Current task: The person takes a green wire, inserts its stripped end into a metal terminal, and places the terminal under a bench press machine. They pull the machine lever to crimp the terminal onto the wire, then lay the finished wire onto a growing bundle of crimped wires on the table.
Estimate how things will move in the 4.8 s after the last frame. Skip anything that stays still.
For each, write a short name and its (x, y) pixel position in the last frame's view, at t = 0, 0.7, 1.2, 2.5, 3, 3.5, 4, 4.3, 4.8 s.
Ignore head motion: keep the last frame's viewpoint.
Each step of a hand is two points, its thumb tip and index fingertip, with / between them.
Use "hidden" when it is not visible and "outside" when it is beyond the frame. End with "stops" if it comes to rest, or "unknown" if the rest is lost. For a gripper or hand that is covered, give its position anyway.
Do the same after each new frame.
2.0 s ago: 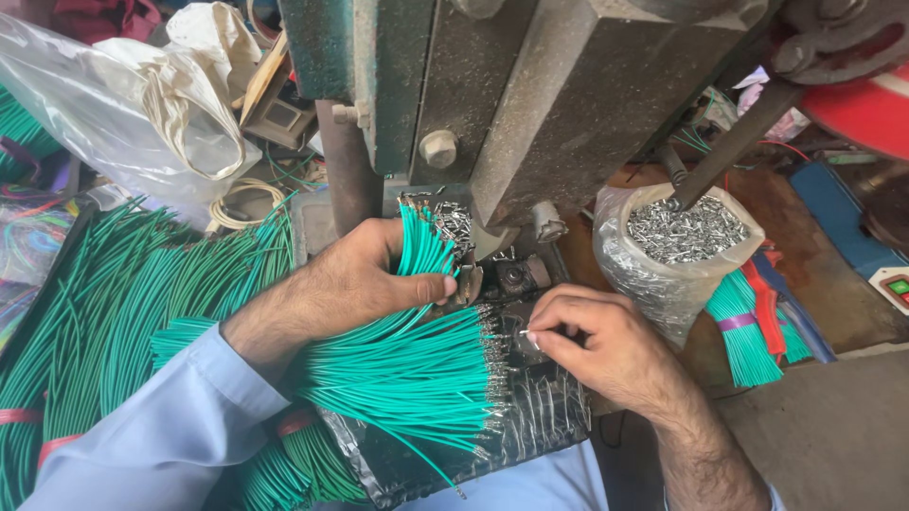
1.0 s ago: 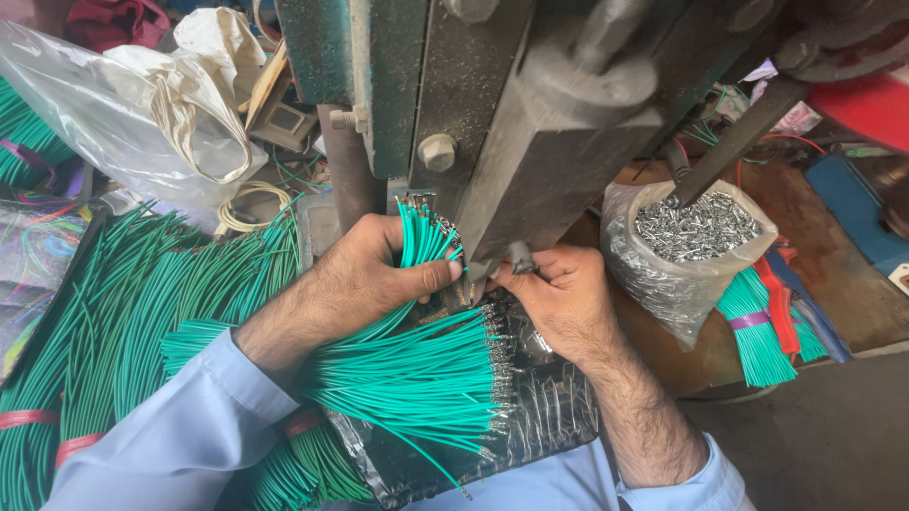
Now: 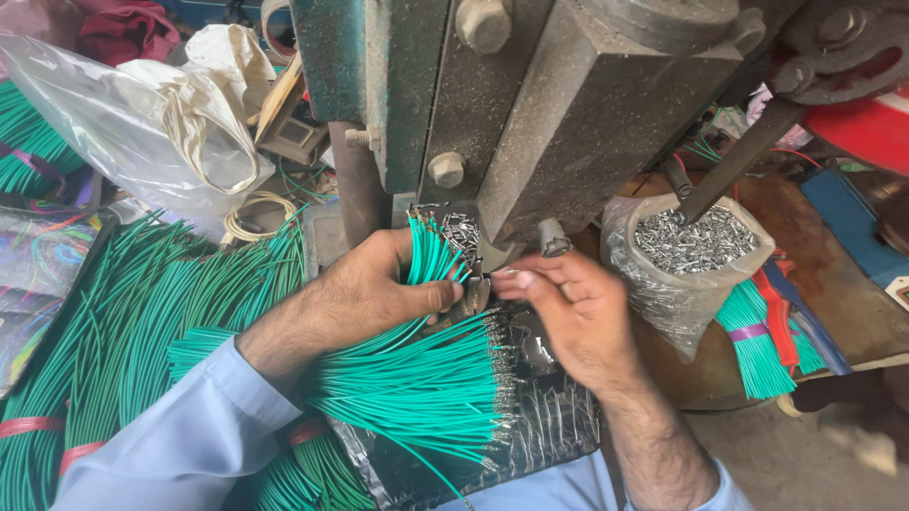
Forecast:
bunch of green wires: (430, 258) (425, 260) (430, 264) (427, 266) (426, 268) (425, 266) (422, 276) stops
small metal terminal: (500, 274) (486, 286) hidden hidden hidden hidden hidden hidden hidden
small metal terminal: hidden hidden hidden (541, 348) (493, 285) hidden hidden hidden hidden
left hand: (456, 297)/(458, 294) (458, 289)/(453, 300) (460, 298)/(457, 303) (454, 299)/(458, 297) (461, 295)/(452, 313) (458, 293)/(445, 308) (452, 313)/(459, 302) (447, 293)/(458, 301) (450, 311)/(446, 325)
right hand: (528, 280)/(518, 270) (504, 290)/(500, 283) (540, 353)/(536, 343) (534, 336)/(524, 324) (521, 296)/(511, 284) (496, 296)/(489, 295) (664, 267)/(664, 254) (686, 273)/(681, 265) (657, 296)/(651, 283)

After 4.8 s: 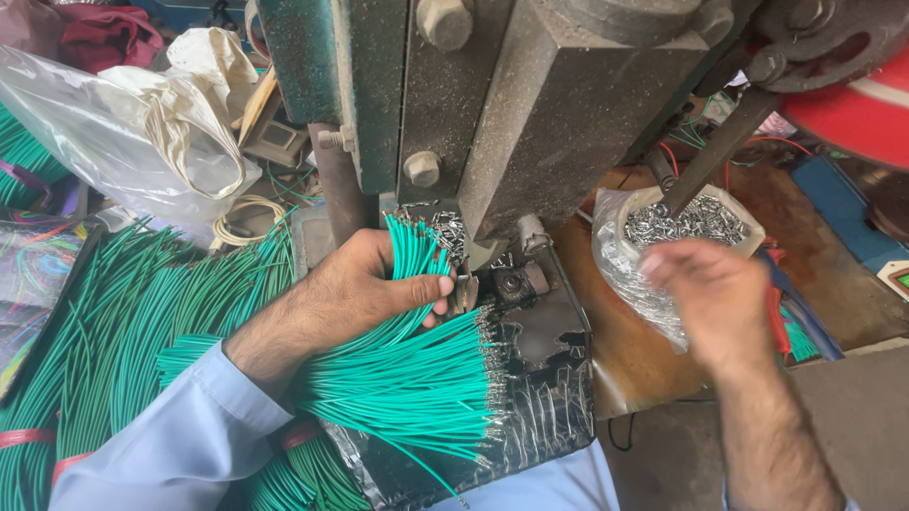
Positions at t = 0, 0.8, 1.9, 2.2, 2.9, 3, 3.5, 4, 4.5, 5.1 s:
small metal terminal: hidden (496, 267) (474, 277) hidden hidden hidden hidden hidden hidden hidden
small metal terminal: hidden hidden hidden (520, 349) (478, 274) (475, 275) (468, 276) hidden hidden hidden
small metal terminal: hidden hidden hidden hidden hidden hidden hidden (535, 328) (480, 273) (469, 276)
right hand: (648, 270)/(643, 257) (527, 281)/(515, 272) (496, 286)/(487, 279) (521, 345)/(514, 334) (502, 275)/(497, 264) (494, 273)/(488, 268) (493, 285)/(487, 278) (544, 331)/(543, 319) (508, 279)/(500, 265) (488, 283)/(482, 277)

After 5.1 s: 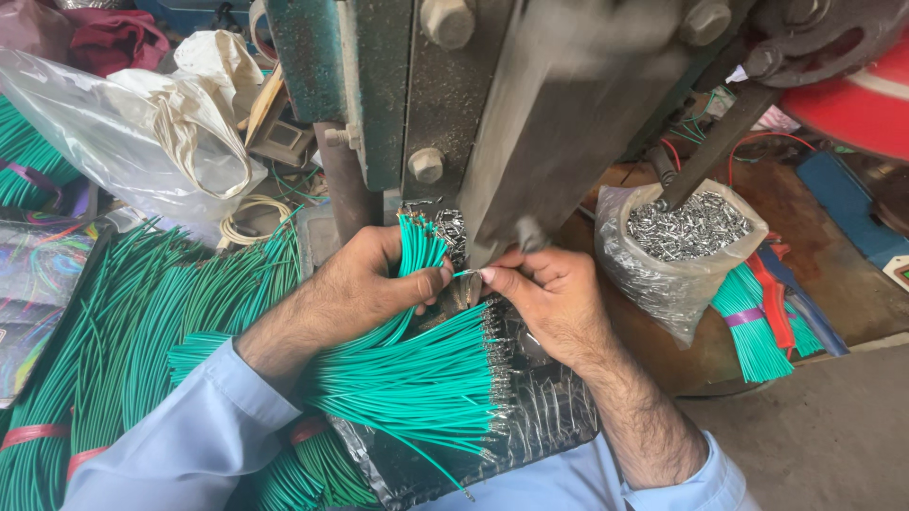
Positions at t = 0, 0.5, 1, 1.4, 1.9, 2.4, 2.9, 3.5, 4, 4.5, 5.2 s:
small metal terminal: hidden (530, 331) (530, 323) (501, 262) (475, 271) (488, 308) hidden hidden hidden hidden hidden
small metal terminal: hidden hidden hidden hidden hidden hidden (550, 316) (475, 273) (476, 271) (482, 282) hidden
left hand: (445, 281)/(442, 290) (453, 305)/(461, 299) (448, 292)/(450, 297) (450, 282)/(445, 291) (449, 280)/(448, 289) (453, 304)/(454, 295) (454, 290)/(454, 299) (447, 280)/(444, 290) (448, 280)/(442, 293) (450, 282)/(447, 286) (455, 295)/(449, 304)
right hand: (495, 278)/(488, 272) (534, 329)/(535, 320) (543, 322)/(542, 311) (516, 274)/(514, 266) (488, 275)/(481, 271) (525, 306)/(512, 293) (552, 314)/(549, 303) (495, 275)/(491, 268) (492, 275)/(487, 270) (521, 287)/(511, 276) (694, 214)/(690, 206)

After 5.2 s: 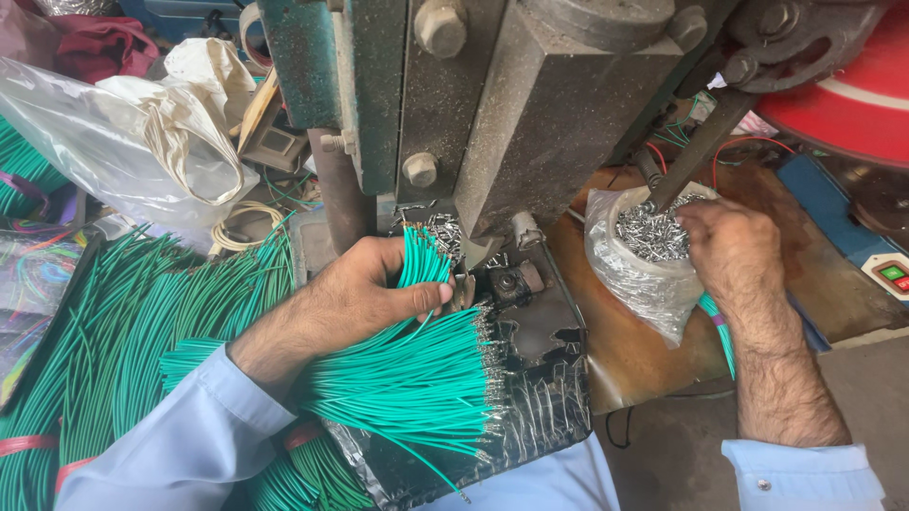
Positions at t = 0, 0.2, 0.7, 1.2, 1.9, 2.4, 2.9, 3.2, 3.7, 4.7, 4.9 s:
small metal terminal: hidden hidden hidden hidden hidden (518, 345) (478, 271) (466, 274) (480, 294) hidden hidden
left hand: (447, 296)/(441, 306) (447, 294)/(449, 302) (448, 298)/(443, 296) (447, 281)/(438, 293) (444, 279)/(438, 287) (447, 285)/(446, 291) (445, 288)/(443, 299) (442, 281)/(436, 293) (446, 300)/(441, 293) (435, 285)/(440, 289) (429, 287)/(436, 287)
right hand: (680, 215)/(677, 208) (655, 252)/(646, 244) (548, 356)/(536, 345) (534, 281)/(523, 269) (486, 281)/(482, 274) (524, 346)/(519, 334) (500, 277)/(494, 267) (482, 276)/(475, 270) (513, 300)/(501, 287) (479, 276)/(475, 272) (484, 279)/(477, 273)

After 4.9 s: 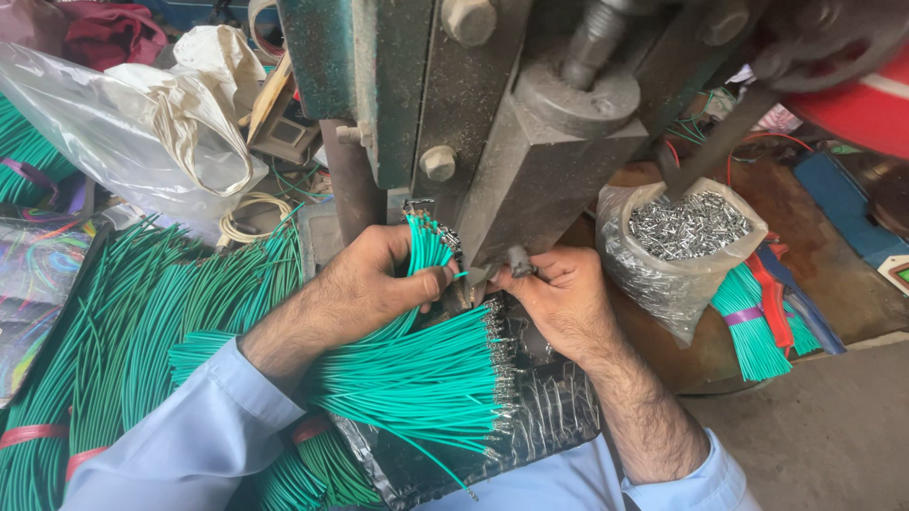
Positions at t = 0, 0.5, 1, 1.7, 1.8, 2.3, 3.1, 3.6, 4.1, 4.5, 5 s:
small metal terminal: hidden (548, 339) (528, 271) (478, 270) hidden hidden hidden hidden hidden hidden hidden
small metal terminal: hidden hidden hidden hidden hidden hidden hidden hidden (529, 335) (525, 262) (480, 270)
left hand: (442, 282)/(448, 281) (454, 286)/(461, 288) (459, 291)/(456, 289) (456, 276)/(449, 290) (454, 276)/(448, 287) (458, 278)/(461, 287) (452, 281)/(449, 291) (450, 279)/(444, 291) (459, 286)/(457, 293) (458, 289)/(453, 297) (453, 278)/(447, 294)
right hand: (497, 275)/(490, 269) (550, 348)/(552, 329) (543, 281)/(535, 268) (491, 273)/(487, 267) (493, 276)/(491, 269) (552, 347)/(543, 329) (508, 269)/(499, 263) (499, 280)/(494, 274) (534, 346)/(536, 326) (534, 278)/(521, 268) (495, 274)/(490, 271)

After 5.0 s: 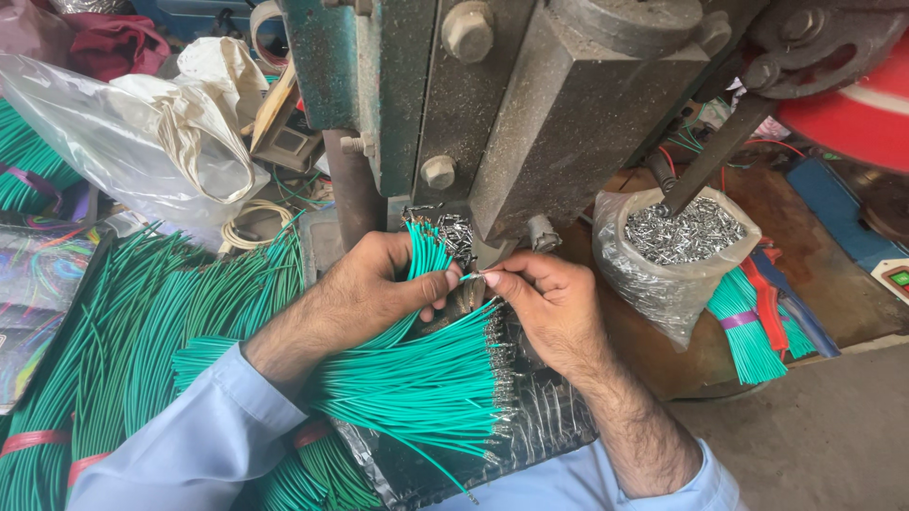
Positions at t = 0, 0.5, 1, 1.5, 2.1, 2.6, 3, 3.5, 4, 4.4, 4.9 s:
bunch of green wires: (428, 257) (429, 265) (427, 260) (423, 257) (437, 273) (436, 273) (433, 269) (430, 262) (431, 265) (426, 257) (427, 254)
small metal terminal: hidden hidden hidden hidden hidden hidden hidden hidden (542, 309) (488, 273) (479, 273)
left hand: (454, 281)/(447, 297) (461, 296)/(458, 305) (452, 288)/(453, 294) (446, 284)/(448, 285) (457, 319)/(453, 295) (460, 317)/(454, 296) (459, 312)/(450, 291) (449, 292)/(450, 288) (455, 300)/(454, 293) (453, 283)/(442, 295) (453, 281)/(440, 295)
right hand: (494, 278)/(489, 275) (499, 272)/(496, 267) (501, 278)/(497, 269) (488, 283)/(486, 279) (660, 241)/(661, 230) (697, 226)/(691, 214) (626, 294)/(615, 282) (575, 334)/(559, 323) (549, 316)/(545, 304) (520, 277)/(516, 267) (489, 276)/(484, 273)

